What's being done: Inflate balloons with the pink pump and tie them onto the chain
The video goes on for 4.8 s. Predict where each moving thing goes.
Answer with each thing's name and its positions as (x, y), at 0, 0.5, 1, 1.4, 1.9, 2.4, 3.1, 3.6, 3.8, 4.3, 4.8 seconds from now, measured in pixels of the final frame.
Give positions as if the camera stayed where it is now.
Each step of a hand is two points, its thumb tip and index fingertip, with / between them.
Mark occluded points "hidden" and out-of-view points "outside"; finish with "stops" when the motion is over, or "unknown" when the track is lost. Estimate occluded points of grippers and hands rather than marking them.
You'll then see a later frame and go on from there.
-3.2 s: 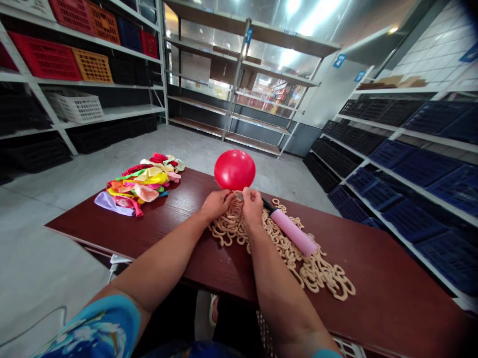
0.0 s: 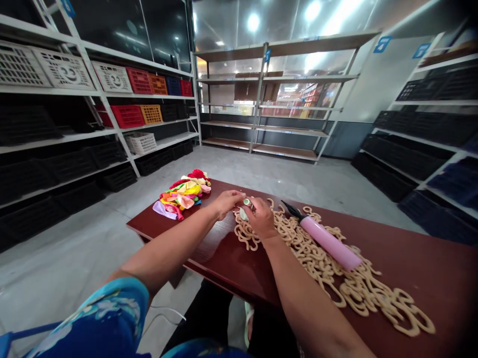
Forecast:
pale green-white balloon: (244, 209) (248, 211) (249, 213) (234, 205) (223, 186) (220, 190) (214, 190) (216, 190) (216, 193) (215, 194) (214, 177)
pink hand pump: (325, 239) (325, 239) (325, 239) (325, 239) (307, 216) (326, 231) (266, 210) (265, 212) (262, 211) (254, 209) (260, 203)
left hand: (247, 196)/(243, 197) (243, 206)/(242, 205) (247, 216)/(247, 218) (226, 196)/(248, 214) (237, 182)/(239, 179) (232, 186)/(232, 181) (222, 184)/(220, 181) (228, 185)/(226, 181) (229, 185)/(226, 184) (222, 182)/(225, 193) (225, 162)/(227, 174)
right hand: (246, 207)/(246, 199) (261, 199)/(258, 200) (255, 202)/(256, 208) (242, 201)/(238, 199) (294, 214)/(294, 207) (318, 237)/(326, 224) (273, 219)/(271, 204) (270, 220)/(270, 205) (267, 221)/(266, 205) (262, 220)/(262, 203) (267, 217)/(274, 207)

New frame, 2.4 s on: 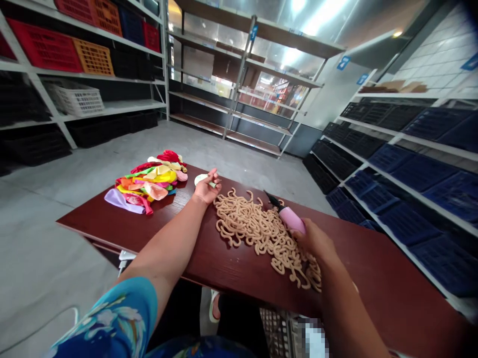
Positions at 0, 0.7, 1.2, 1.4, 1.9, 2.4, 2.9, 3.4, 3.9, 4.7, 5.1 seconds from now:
pale green-white balloon: (201, 180) (193, 179) (195, 179) (195, 183) (194, 184) (197, 164) (185, 134) (209, 139) (184, 120) (158, 110) (193, 147)
pink hand pump: (293, 221) (245, 202) (244, 203) (242, 203) (235, 201) (243, 196) (250, 196) (252, 194) (253, 197) (248, 195) (249, 198)
left hand: (214, 176)/(214, 170) (202, 172)/(200, 168) (210, 174)/(208, 169) (211, 174)/(208, 172) (203, 170)/(207, 183) (212, 147)/(213, 163) (217, 135)/(217, 154) (237, 142)/(236, 160) (221, 124)/(221, 143) (204, 115)/(203, 135) (226, 149)/(226, 164)
right hand: (291, 228)/(297, 216) (254, 212)/(253, 197) (252, 213)/(252, 198) (249, 214)/(249, 198) (244, 214)/(246, 196) (249, 210)/(256, 200) (254, 209)/(260, 202) (254, 206)/(260, 200) (252, 209)/(258, 203) stops

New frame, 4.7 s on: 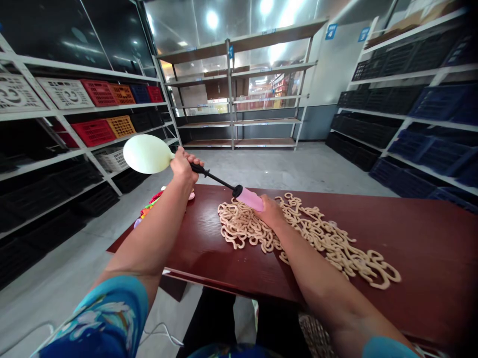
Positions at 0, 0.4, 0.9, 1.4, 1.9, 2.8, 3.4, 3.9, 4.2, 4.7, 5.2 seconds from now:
pale green-white balloon: (147, 154) (182, 170) (152, 152) (178, 169) (146, 147) (160, 159) (172, 163) (133, 137) (147, 149) (165, 152) (155, 150)
left hand: (182, 145)/(186, 159) (210, 164)/(214, 176) (187, 146)/(190, 160) (207, 162)/(214, 174) (184, 144)/(191, 158) (197, 156)/(202, 169) (208, 158)/(214, 172) (184, 140)/(188, 153) (196, 147)/(199, 161) (207, 154)/(210, 168) (202, 150)/(206, 164)

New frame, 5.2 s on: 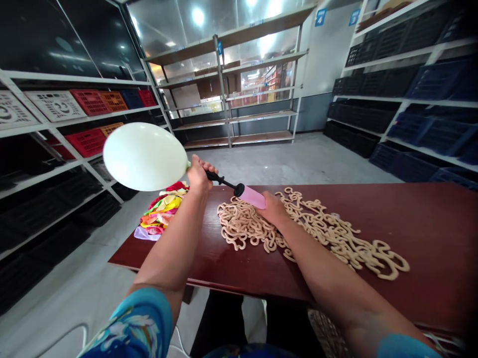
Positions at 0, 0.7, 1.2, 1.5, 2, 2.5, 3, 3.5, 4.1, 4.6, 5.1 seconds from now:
pale green-white balloon: (145, 157) (111, 142) (169, 172) (139, 153) (162, 175) (122, 155) (163, 171) (113, 154) (165, 176) (107, 157) (155, 188)
left hand: (194, 153)/(200, 166) (174, 145)/(178, 159) (209, 165)/(216, 178) (188, 157)/(192, 170) (203, 166)/(208, 178) (180, 155)/(184, 166) (207, 166)/(212, 178) (177, 151)/(180, 163) (210, 170)/(215, 181) (173, 152)/(177, 164) (206, 174)/(210, 184)

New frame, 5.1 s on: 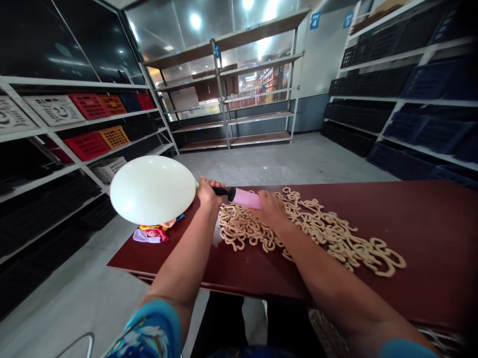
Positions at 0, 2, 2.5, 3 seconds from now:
pale green-white balloon: (153, 190) (205, 165) (222, 168) (230, 170)
pink hand pump: (244, 198) (296, 214) stops
left hand: (203, 175)/(208, 185) (223, 191)/(225, 194) (232, 197)/(233, 203) (239, 212)/(237, 214)
right hand: (250, 207)/(256, 193) (238, 190)/(240, 192) (246, 186)/(249, 187) (225, 207)/(230, 207)

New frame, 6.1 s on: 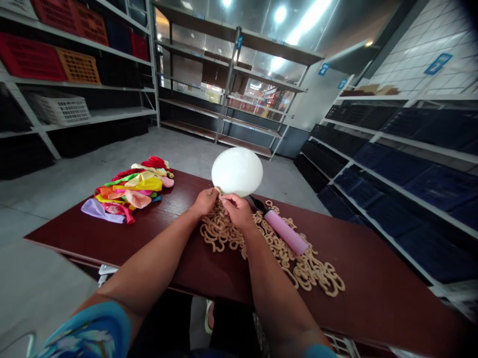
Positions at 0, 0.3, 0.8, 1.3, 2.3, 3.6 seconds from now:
pale green-white balloon: (237, 172) (232, 173) (230, 170) (233, 168) (235, 164) (223, 171)
left hand: (220, 191)/(218, 198) (224, 193)/(224, 201) (225, 195)/(226, 202) (230, 196)/(230, 203) (225, 194)/(226, 203) (226, 192)/(224, 199)
right hand: (224, 200)/(221, 199) (226, 198)/(226, 196) (226, 199)/(228, 202) (233, 196)/(234, 199) (232, 196)/(230, 198) (236, 198)/(234, 199)

